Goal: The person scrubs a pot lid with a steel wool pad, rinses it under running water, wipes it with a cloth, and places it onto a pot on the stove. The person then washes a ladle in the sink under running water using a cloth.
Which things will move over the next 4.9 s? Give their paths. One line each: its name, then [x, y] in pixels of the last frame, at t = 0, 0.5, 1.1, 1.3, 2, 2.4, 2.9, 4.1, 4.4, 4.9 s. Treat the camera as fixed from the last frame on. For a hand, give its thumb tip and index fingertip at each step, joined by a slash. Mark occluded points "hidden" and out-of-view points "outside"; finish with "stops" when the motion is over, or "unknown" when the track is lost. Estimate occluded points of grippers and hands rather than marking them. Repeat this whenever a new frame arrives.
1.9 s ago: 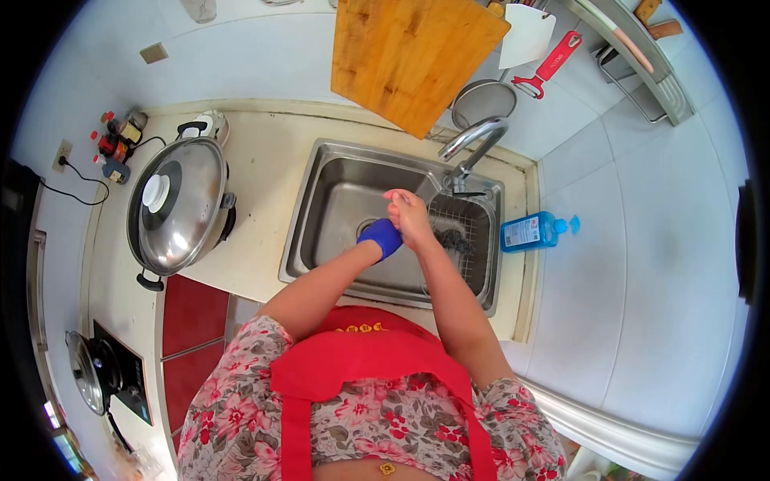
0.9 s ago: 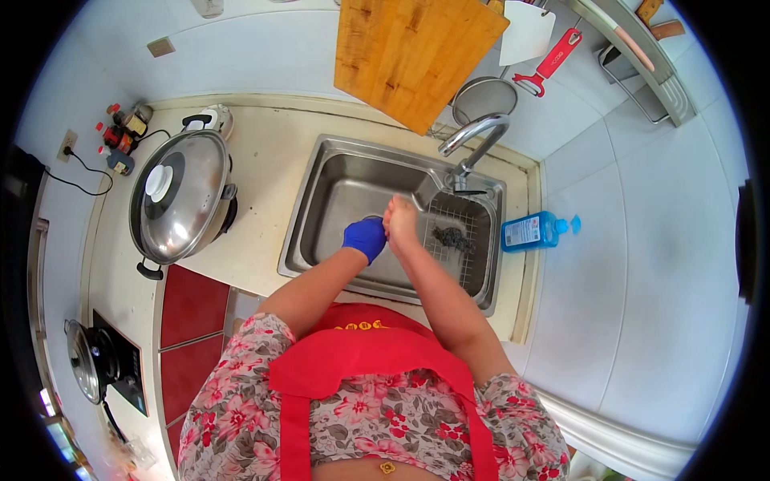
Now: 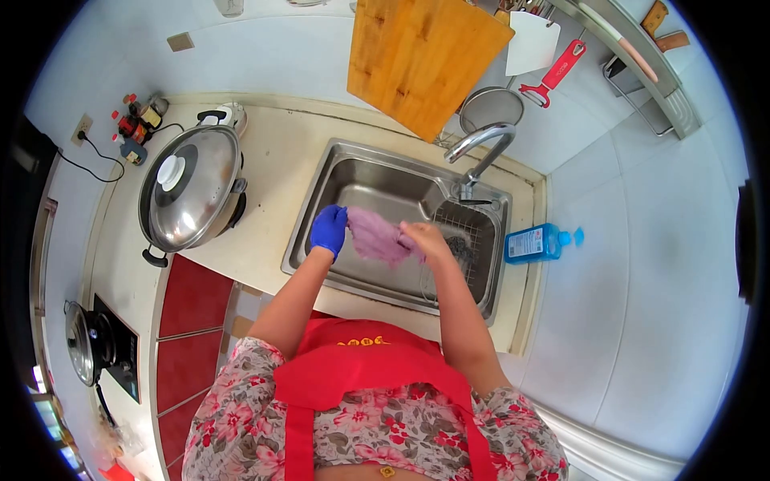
pink cloth: [379, 236] [367, 233] [347, 214] [339, 214] [261, 216] [204, 213] [246, 198] [377, 200] [377, 171] [354, 159]
steel pot lid with white knob: [190, 186] [190, 186] [190, 186] [190, 186] [190, 186] [178, 188] [196, 156] [344, 202] [360, 208] [352, 201]
left hand: [344, 209]/[342, 212] [339, 208]/[341, 217] [343, 204]/[366, 213] [356, 213]/[374, 216] [241, 209]/[235, 207] [190, 223]/[183, 216] [209, 242]/[224, 239] [301, 207]/[305, 220] [315, 207]/[318, 216] [309, 202]/[310, 211]
right hand: [404, 226]/[403, 232] [380, 216]/[375, 216] [346, 236]/[345, 224] [356, 225]/[357, 212] [253, 203]/[243, 210] [210, 202]/[205, 208] [251, 166]/[245, 176] [374, 227]/[377, 203] [347, 194]/[351, 165] [327, 182]/[334, 160]

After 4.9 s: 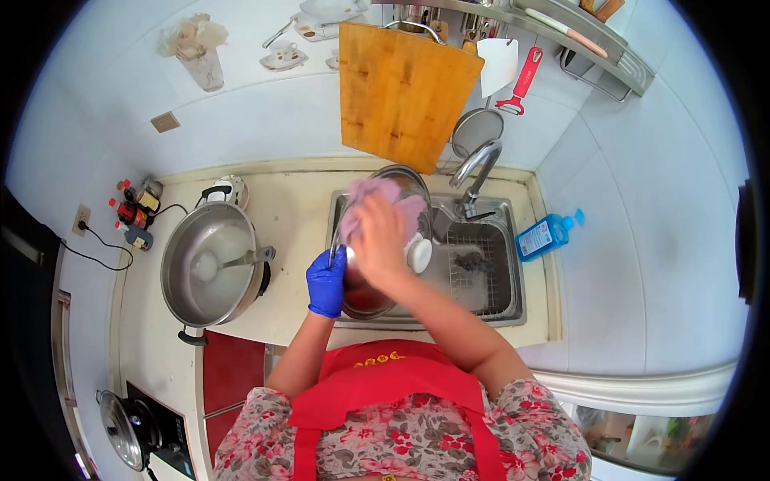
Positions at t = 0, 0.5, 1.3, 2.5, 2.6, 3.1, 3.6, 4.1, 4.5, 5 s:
pink cloth: [379, 207] [393, 183] [354, 248] [420, 213] [416, 196] [385, 180] [406, 194] [394, 276] [390, 274] [447, 276]
steel pot lid with white knob: [380, 244] [369, 251] [354, 229] [349, 216] [352, 223] [364, 239] [371, 250] [361, 249] [368, 253] [408, 260]
left hand: [345, 253]/[346, 262] [318, 253]/[324, 265] [299, 245]/[314, 254] [274, 238]/[295, 226] [278, 242]/[298, 232] [288, 247]/[311, 243] [301, 250]/[320, 249] [307, 250]/[323, 248] [337, 236]/[348, 243] [345, 251]/[332, 248]
right hand: [360, 232]/[362, 211] [395, 189]/[392, 175] [336, 288]/[334, 257] [411, 228]/[419, 205] [413, 211]/[418, 189] [396, 205]/[387, 188] [404, 204]/[399, 184] [379, 303]/[392, 273] [378, 310]/[374, 282] [460, 283]/[466, 265]

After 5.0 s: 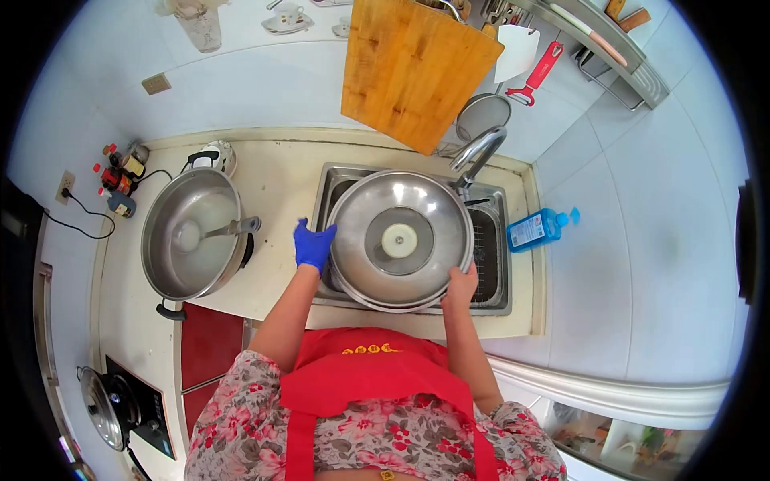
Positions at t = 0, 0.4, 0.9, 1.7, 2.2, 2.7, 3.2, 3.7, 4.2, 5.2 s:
pink cloth: [439, 261] [471, 264] [368, 228] [432, 242] [370, 266] [438, 229] [354, 208] [445, 222] [426, 213] [404, 263]
steel pot lid with white knob: [399, 240] [400, 234] [405, 238] [388, 222] [382, 212] [375, 221] [393, 249] [381, 249] [383, 247] [363, 220]
left hand: [334, 226]/[321, 222] [346, 253]/[347, 246] [350, 255]/[350, 253] [336, 238]/[334, 232] [323, 235]/[320, 230] [316, 239]/[315, 233] [336, 241]/[339, 228] [329, 249]/[326, 231] [344, 232]/[339, 220] [307, 225]/[302, 232]
right hand: [451, 269]/[459, 250] [478, 259]/[473, 250] [366, 254]/[354, 229] [417, 258]/[432, 240] [371, 292]/[363, 275] [443, 249]/[435, 240] [369, 218]/[360, 210] [447, 224]/[454, 216] [429, 233]/[429, 220] [410, 257]/[415, 258]

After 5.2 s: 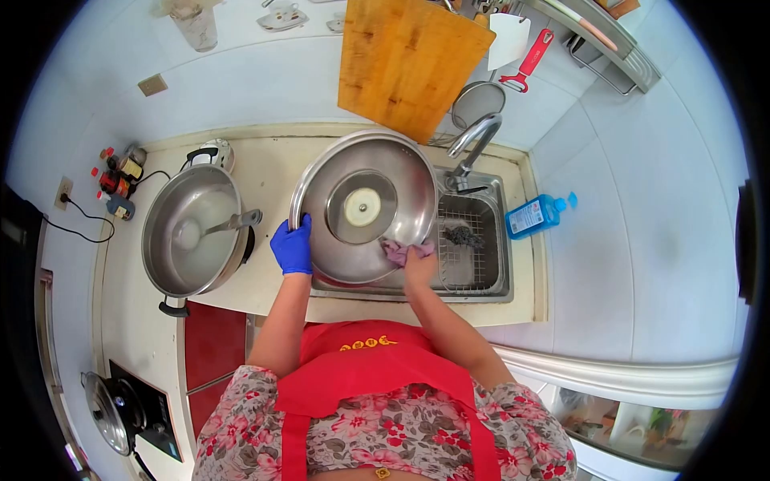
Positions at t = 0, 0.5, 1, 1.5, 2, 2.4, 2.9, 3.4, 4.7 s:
pink cloth: [405, 251] [362, 268] [354, 202] [373, 250] [434, 233] [480, 219] [452, 149] [458, 196] [661, 149]
steel pot lid with white knob: [363, 208] [352, 192] [380, 208] [360, 208] [379, 211] [378, 202] [382, 201] [409, 208] [627, 81]
left hand: [308, 215]/[303, 222] [308, 229]/[300, 222] [322, 244]/[317, 235] [306, 240]/[302, 232] [296, 201]/[300, 203] [284, 191]/[306, 196] [295, 203]/[313, 208] [302, 198]/[326, 205] [577, 26]/[579, 50]
right hand: [411, 245]/[416, 246] [360, 263]/[360, 257] [358, 194]/[349, 176] [375, 275]/[370, 252] [436, 229]/[431, 224] [479, 217]/[485, 202] [451, 169]/[448, 160] [413, 229]/[401, 211] [640, 135]/[668, 125]

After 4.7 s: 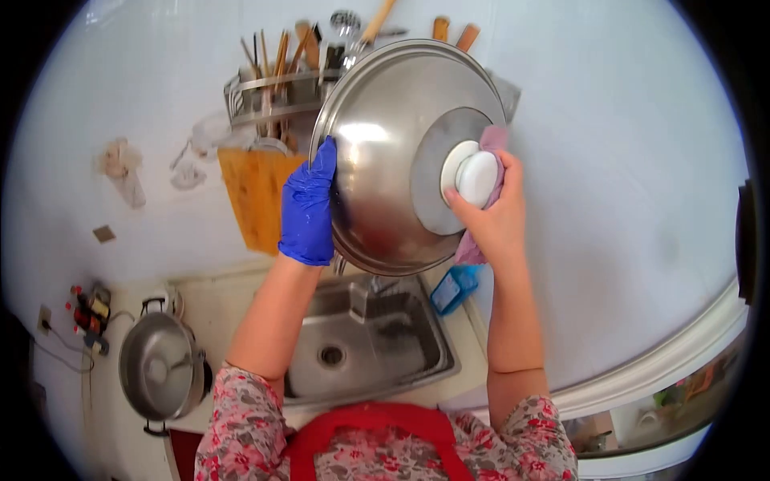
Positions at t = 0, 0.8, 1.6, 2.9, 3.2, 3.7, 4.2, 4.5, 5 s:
pink cloth: [487, 192] [383, 334] [358, 332] [298, 348] [263, 388] [198, 479] outside outside hidden
steel pot lid with white knob: [409, 159] [347, 349] [336, 351] [311, 372] [287, 404] [238, 478] outside outside [116, 476]
left hand: [330, 149]/[346, 166] [298, 337]/[308, 348] [283, 343]/[292, 356] [253, 397]/[271, 397] [240, 440]/[259, 440] outside outside outside unknown
right hand: [453, 197]/[491, 160] [362, 362]/[384, 339] [344, 360]/[362, 336] [301, 382]/[301, 353] [274, 421]/[267, 392] outside/[202, 480] outside outside unknown

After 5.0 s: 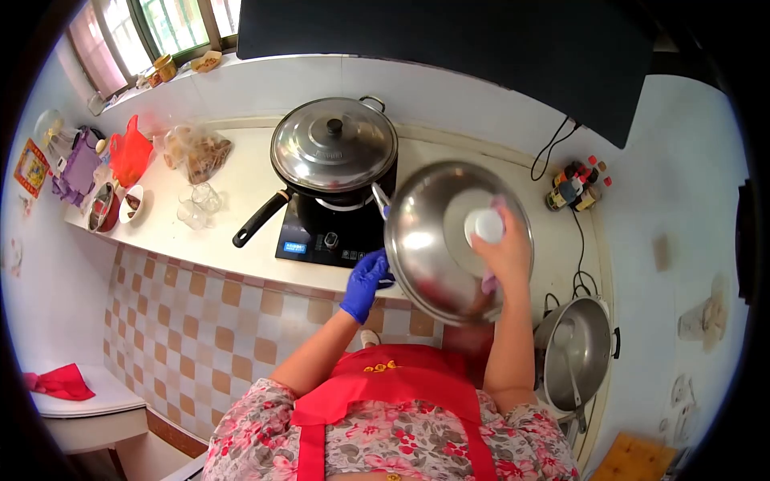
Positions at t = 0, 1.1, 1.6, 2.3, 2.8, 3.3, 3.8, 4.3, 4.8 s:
pink cloth: [494, 255] [338, 168] [492, 359] outside outside [542, 470] outside outside outside
steel pot lid with white knob: [460, 243] [339, 142] stops
steel ladle with dark handle: [573, 382] [573, 382] [573, 382] [573, 382] [567, 396] [566, 381] [554, 470] outside outside
left hand: [382, 263]/[381, 253] [336, 247]/[314, 224] [492, 382]/[491, 344] [585, 424]/[576, 432] [581, 429]/[579, 432] [558, 438]/[556, 435] outside outside outside
right hand: [471, 237]/[494, 206] [343, 160]/[342, 148] [482, 385]/[486, 360] outside/[557, 477] outside/[551, 480] [552, 470]/[557, 461] outside/[552, 480] outside outside

